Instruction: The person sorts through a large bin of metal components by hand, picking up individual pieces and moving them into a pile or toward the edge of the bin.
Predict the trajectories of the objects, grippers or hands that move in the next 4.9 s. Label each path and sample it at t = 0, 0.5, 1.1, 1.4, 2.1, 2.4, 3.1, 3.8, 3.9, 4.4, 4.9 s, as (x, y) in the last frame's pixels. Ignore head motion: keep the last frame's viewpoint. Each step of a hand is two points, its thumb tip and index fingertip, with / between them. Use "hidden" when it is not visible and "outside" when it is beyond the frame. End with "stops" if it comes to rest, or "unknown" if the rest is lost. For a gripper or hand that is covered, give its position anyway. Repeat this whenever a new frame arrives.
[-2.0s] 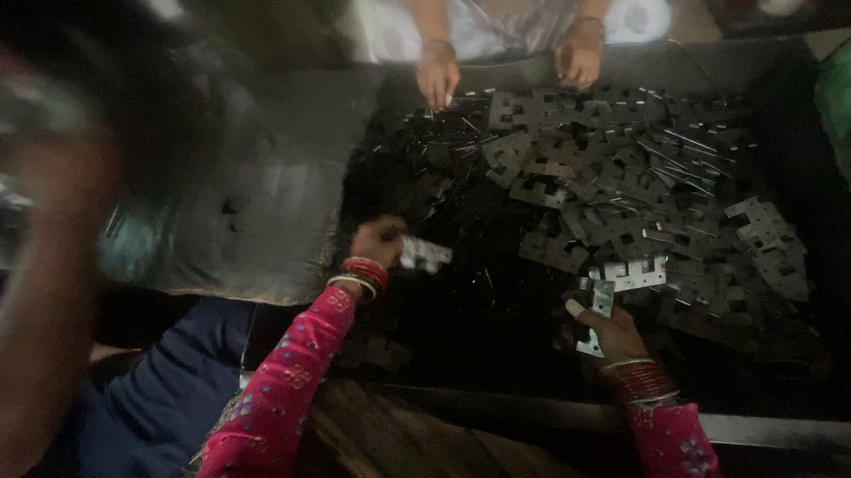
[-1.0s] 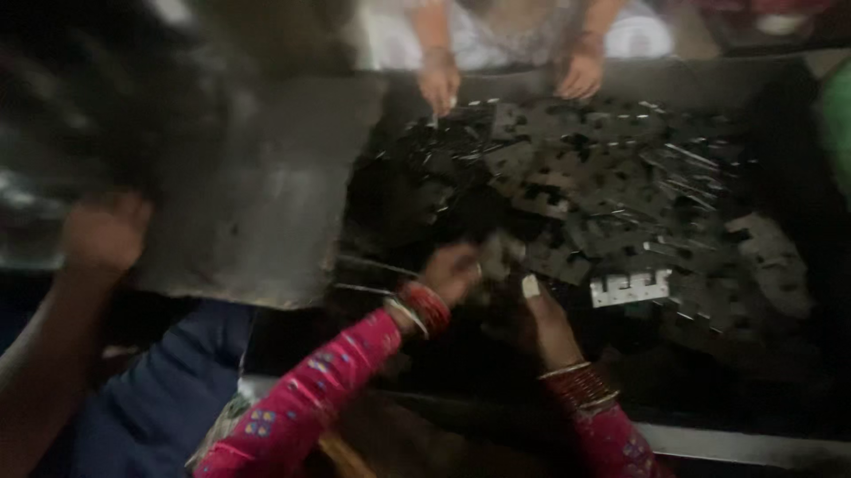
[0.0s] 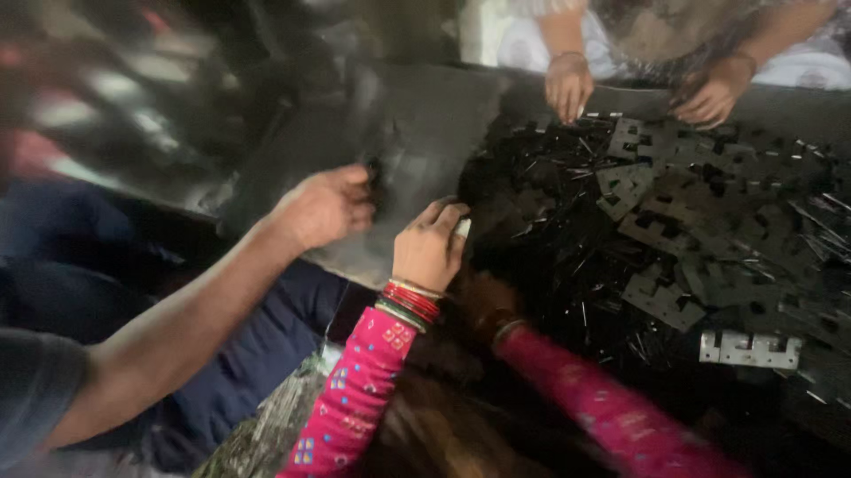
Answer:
metal tongs: (507, 302) (562, 327) (542, 328) (531, 329) (562, 324) (614, 332) (621, 338) (740, 356) (719, 352) outside outside
left hand: (458, 230)/(464, 205) (463, 245)/(464, 234) (460, 249)/(464, 237) (472, 243)/(471, 235) (471, 256)/(473, 246) (472, 252)/(476, 243) (480, 245)/(481, 238) (570, 356)/(568, 347) (609, 378)/(607, 371) outside (815, 400)/(818, 356)
right hand: (460, 294)/(469, 277) (620, 367)/(606, 312) (554, 329)/(543, 306) (614, 372)/(584, 310) (591, 335)/(576, 297) (663, 375)/(644, 309) (663, 393)/(618, 347) (657, 365)/(633, 375) (665, 360)/(635, 354) (832, 471)/outside (818, 465)/outside

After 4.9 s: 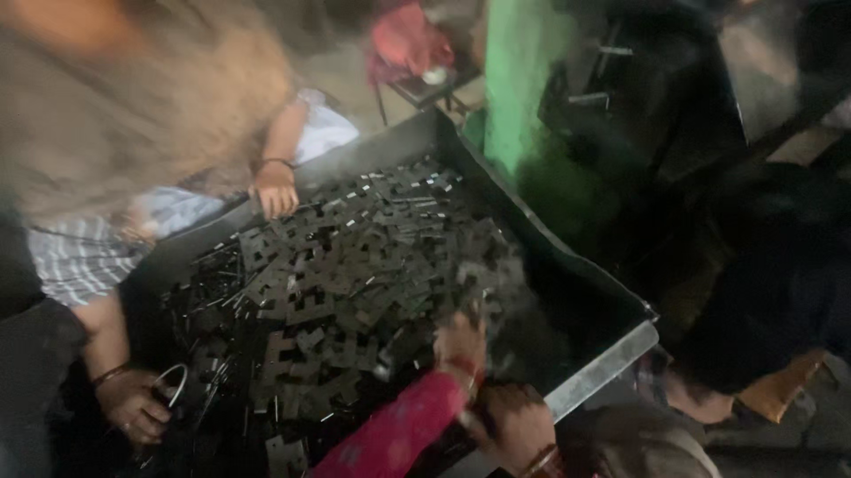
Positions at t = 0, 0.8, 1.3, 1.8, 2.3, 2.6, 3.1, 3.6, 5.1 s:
metal tongs: (472, 305) (448, 335) hidden hidden hidden hidden hidden hidden hidden
left hand: (482, 343)/(464, 314) (442, 394)/(413, 348) (259, 461)/(249, 459) (273, 451)/(256, 459) (283, 424)/(265, 417) (203, 437)/(215, 409) (217, 408)/(224, 398) (256, 413)/(257, 401) (294, 422)/(281, 423)
right hand: (471, 420)/(482, 392) (514, 407)/(516, 384) (425, 400)/(432, 379) (349, 369)/(345, 344) (376, 410)/(377, 394) (359, 403)/(359, 388) (371, 375)/(386, 360) (368, 393)/(378, 373) (357, 371)/(363, 348)

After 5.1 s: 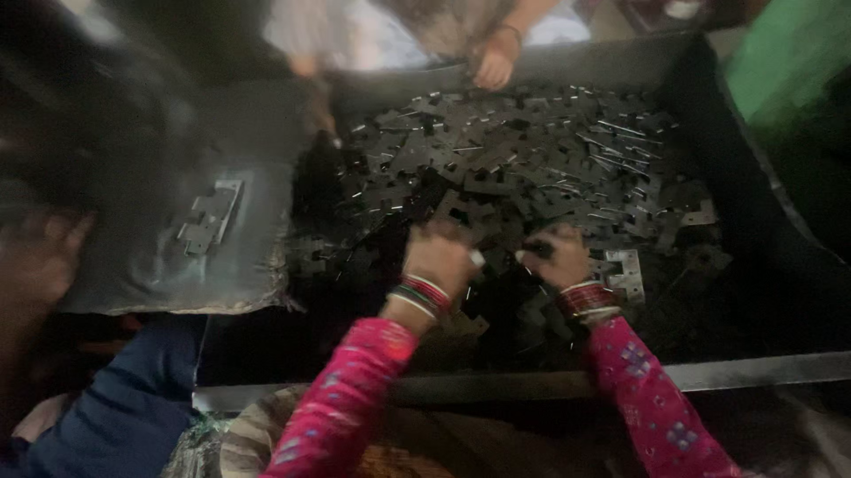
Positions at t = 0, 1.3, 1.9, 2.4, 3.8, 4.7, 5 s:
notched metal hinge plate: hidden (458, 208) (403, 209) (197, 218) (142, 245) stops
notched metal hinge plate: hidden hidden hidden hidden (439, 202) (199, 192) (208, 217)
left hand: (466, 272)/(452, 269) (451, 200)/(454, 201) (422, 219)/(417, 223) (156, 208)/(134, 197) (424, 216)/(429, 190) (227, 187)/(233, 202) (287, 184)/(259, 158)
right hand: (521, 256)/(531, 240) (561, 243)/(564, 247) (522, 279)/(539, 260) (547, 284)/(552, 256) (592, 242)/(583, 241) (522, 296)/(533, 275) (562, 256)/(555, 252)

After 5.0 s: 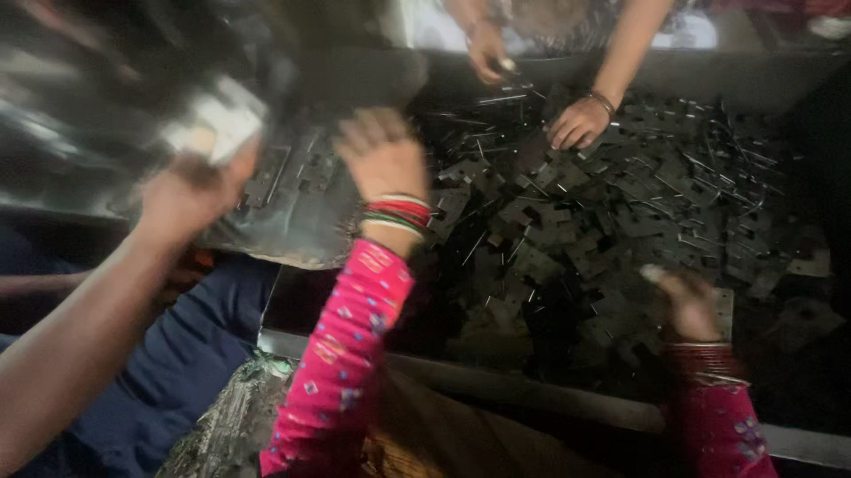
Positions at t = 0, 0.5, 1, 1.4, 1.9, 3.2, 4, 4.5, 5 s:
notched metal hinge plate: hidden hidden (541, 209) (557, 192) (575, 231) (512, 186) (274, 177) (274, 177) hidden
notched metal hinge plate: hidden hidden hidden hidden hidden hidden (530, 282) (573, 273) (608, 283)
left hand: (400, 141)/(381, 112) (546, 263)/(556, 245) (540, 231)/(530, 229) (547, 192)/(545, 181) (561, 232)/(560, 218) (525, 217)/(521, 209) (537, 270)/(539, 263) (581, 241)/(598, 229) (621, 324)/(599, 282)
right hand: (657, 266)/(647, 262) (825, 285)/(788, 296) (568, 279)/(574, 265) (703, 236)/(674, 240) (617, 272)/(624, 252) (754, 280)/(755, 250) (577, 287)/(577, 276) (649, 266)/(624, 266) (683, 274)/(603, 261)

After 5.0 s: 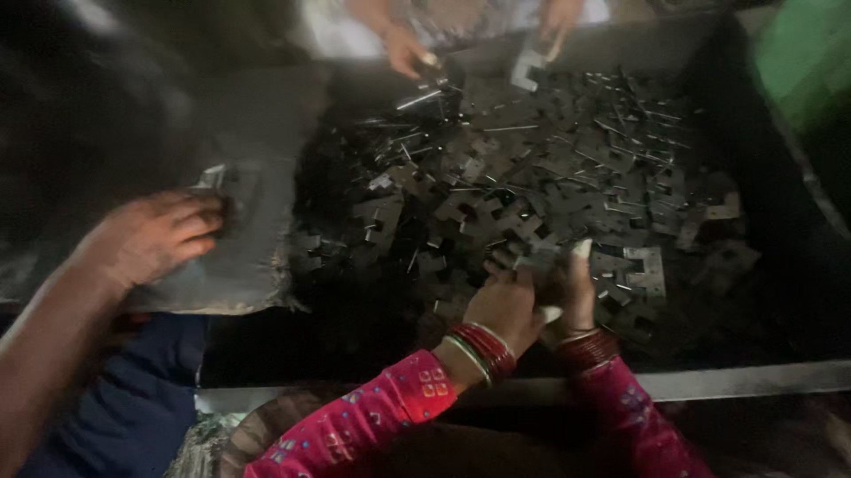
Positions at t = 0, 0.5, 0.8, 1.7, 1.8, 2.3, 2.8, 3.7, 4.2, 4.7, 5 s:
notched metal hinge plate: (529, 266) (261, 163) (170, 196) (214, 201) (214, 201) (214, 201) hidden hidden hidden hidden hidden
notched metal hinge plate: hidden hidden hidden hidden hidden (449, 251) (517, 273) (346, 149) (140, 227) stops
notched metal hinge plate: hidden hidden hidden (621, 268) (568, 265) (535, 246) (535, 272) hidden hidden hidden hidden
left hand: (545, 305)/(519, 268) (285, 171)/(284, 176) (177, 189)/(171, 190) (478, 347)/(472, 337) (472, 341)/(466, 334) (463, 240)/(459, 229) (543, 303)/(511, 278) (378, 184)/(377, 189) (489, 350)/(485, 347) (467, 317)/(462, 313) (448, 334)/(444, 328)
right hand: (589, 246)/(520, 246) (572, 291)/(580, 268) (570, 291)/(580, 262) (640, 234)/(606, 244) (568, 242)/(563, 256) (531, 235)/(540, 238) (549, 260)/(528, 264) (529, 272)/(544, 264) (541, 262)/(545, 255) (511, 331)/(499, 307) (507, 312)/(511, 298)

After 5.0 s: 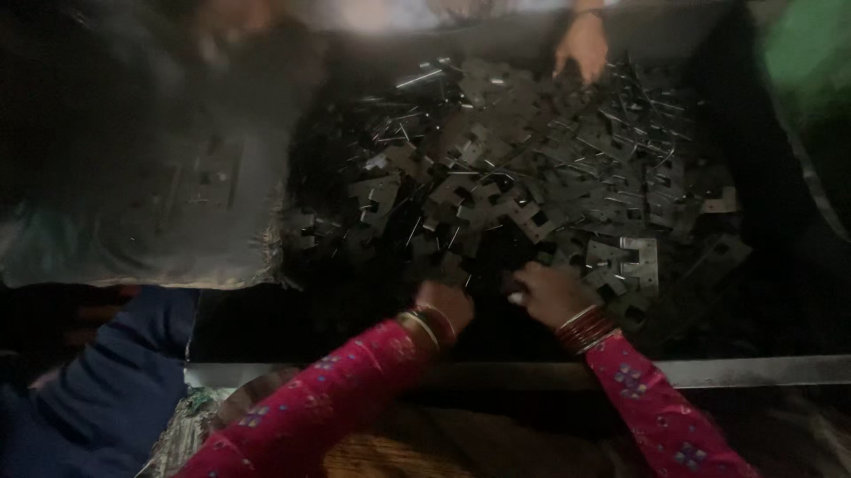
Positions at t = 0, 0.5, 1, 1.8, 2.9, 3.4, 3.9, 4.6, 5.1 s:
notched metal hinge plate: (445, 275) (479, 241) (369, 176) (151, 208) (151, 208) hidden hidden hidden hidden
notched metal hinge plate: hidden hidden hidden (456, 237) (466, 194) (505, 243) (96, 188) (155, 205) (155, 205)
notched metal hinge plate: hidden hidden hidden hidden (636, 221) (521, 244) hidden hidden hidden
left hand: (457, 320)/(453, 313) (485, 232)/(490, 224) (385, 197)/(385, 190) (464, 262)/(453, 263) (456, 204)/(458, 180) (501, 279)/(494, 258) (96, 197)/(94, 198) (448, 249)/(439, 245) (461, 249)/(452, 242)
right hand: (517, 301)/(522, 287) (590, 247)/(574, 246) (532, 287)/(556, 278) (675, 261)/(663, 229) (619, 212)/(605, 221) (529, 261)/(518, 246) (553, 300)/(562, 276) (650, 260)/(649, 247) (496, 302)/(502, 292)

